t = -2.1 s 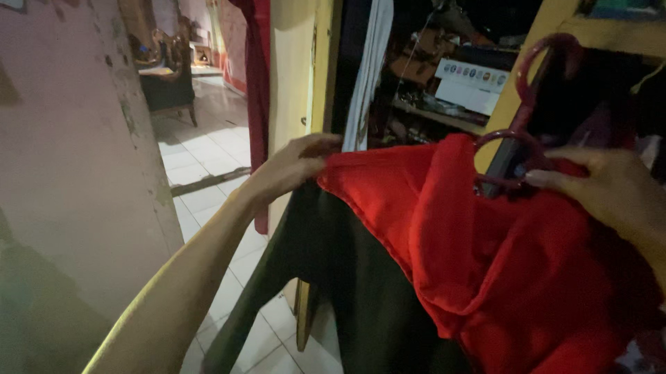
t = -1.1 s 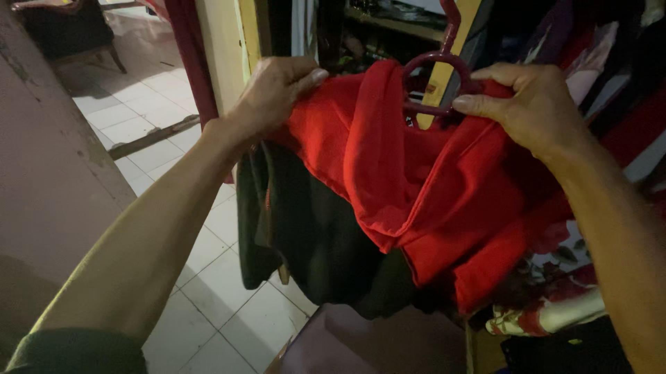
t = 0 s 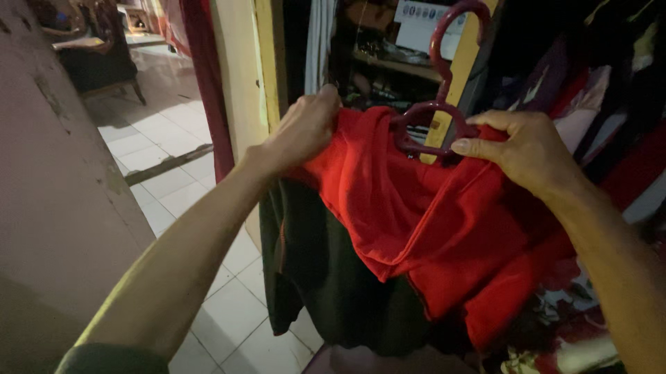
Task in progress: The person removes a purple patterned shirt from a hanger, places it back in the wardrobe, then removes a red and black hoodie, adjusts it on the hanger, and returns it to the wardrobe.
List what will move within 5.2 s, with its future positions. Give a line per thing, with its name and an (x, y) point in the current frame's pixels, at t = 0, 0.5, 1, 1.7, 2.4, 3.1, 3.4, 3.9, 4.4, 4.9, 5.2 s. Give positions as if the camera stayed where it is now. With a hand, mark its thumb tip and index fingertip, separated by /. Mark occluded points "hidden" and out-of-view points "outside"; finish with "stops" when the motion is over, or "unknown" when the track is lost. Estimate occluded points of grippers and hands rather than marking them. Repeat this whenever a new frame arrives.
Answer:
red and black hoodie: (401, 234) (391, 244) (357, 238) (329, 238) (327, 216) (336, 225) (328, 230) (418, 214) (493, 238) (463, 218) (431, 224)
dark red plastic hanger: (438, 104) (431, 106) (386, 86) (351, 105) (354, 78) (347, 89) (353, 94) (389, 78) (486, 93) (506, 67) (477, 77)
left hand: (324, 113)/(331, 104) (390, 141)/(356, 140) (349, 114)/(321, 125) (312, 127)/(293, 136) (329, 103)/(299, 109) (322, 117)/(293, 117) (327, 103)/(326, 119) (439, 110)/(436, 106) (532, 134)/(541, 143) (402, 93)/(391, 101) (376, 102)/(376, 107)
right hand: (456, 148)/(463, 126) (455, 149)/(451, 129) (496, 192)/(500, 175) (474, 144)/(468, 140) (374, 238)/(383, 202) (446, 153)/(433, 179) (425, 147)/(437, 152) (436, 173)/(456, 161) (564, 166)/(600, 165) (577, 151)/(615, 154) (539, 153)/(582, 169)

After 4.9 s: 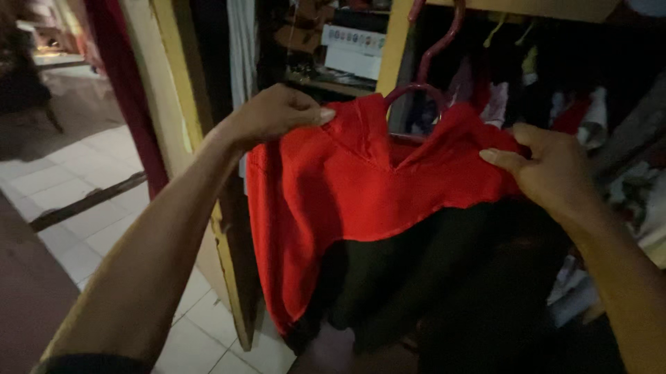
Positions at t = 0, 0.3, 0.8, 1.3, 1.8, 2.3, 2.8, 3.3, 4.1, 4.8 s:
red and black hoodie: (401, 223) (374, 232) (377, 230) (402, 225) (392, 226) (393, 249) (404, 241) (389, 246) (370, 227) (361, 223)
dark red plastic hanger: (419, 85) (397, 95) (401, 102) (427, 101) (435, 97) (408, 130) (423, 130) (408, 131) (379, 104) (352, 90)
left hand: (332, 112)/(325, 119) (310, 121)/(310, 125) (331, 125)/(326, 125) (291, 154)/(287, 145) (292, 115)/(292, 118) (328, 133)/(325, 128) (328, 149)/(323, 154) (366, 140)/(363, 140) (341, 131)/(328, 122) (320, 122)/(314, 115)
right hand: (486, 154)/(514, 155) (457, 158)/(491, 169) (455, 162)/(481, 171) (477, 160)/(501, 145) (479, 166)/(497, 148) (466, 179)/(485, 175) (476, 183)/(497, 163) (464, 183)/(485, 184) (482, 175)/(493, 162) (491, 185)/(496, 161)

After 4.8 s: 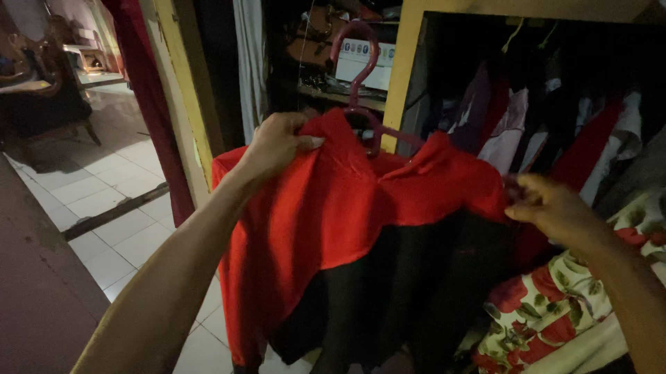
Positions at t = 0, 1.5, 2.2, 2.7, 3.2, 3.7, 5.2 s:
red and black hoodie: (364, 244) (485, 186) (463, 118) (459, 108) (485, 107) (473, 119) (476, 114)
dark red plastic hanger: (354, 108) (484, 65) (466, 22) (471, 7) (478, 10) (473, 9) (497, 51)
left hand: (321, 141)/(316, 134) (494, 65)/(506, 27) (478, 25)/(480, 1) (478, 19)/(476, 3) (484, 18)/(486, 5) (479, 15)/(479, 5) (475, 42)/(477, 44)
right hand: (506, 206)/(513, 179) (508, 147)/(494, 148) (498, 99)/(493, 90) (502, 103)/(499, 94) (531, 109)/(517, 103) (491, 119)/(494, 126) (510, 87)/(502, 84)

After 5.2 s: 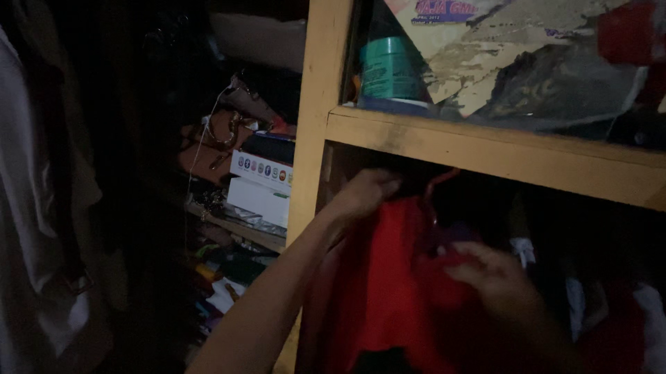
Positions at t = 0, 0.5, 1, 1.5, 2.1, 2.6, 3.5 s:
red and black hoodie: (401, 296) (400, 298) (402, 280) (407, 250) (400, 262) (408, 274) (395, 301)
left hand: (397, 185)/(402, 185) (386, 209)/(397, 199) (388, 198)/(392, 201) (436, 184)/(440, 168) (422, 189)/(420, 183) (427, 231)/(402, 214) (422, 233)/(422, 220)
right hand: (447, 264)/(438, 252) (453, 278)/(442, 264) (429, 253)/(425, 241) (419, 210)/(433, 201) (404, 216)/(407, 214) (454, 221)/(456, 208) (449, 233)/(441, 223)

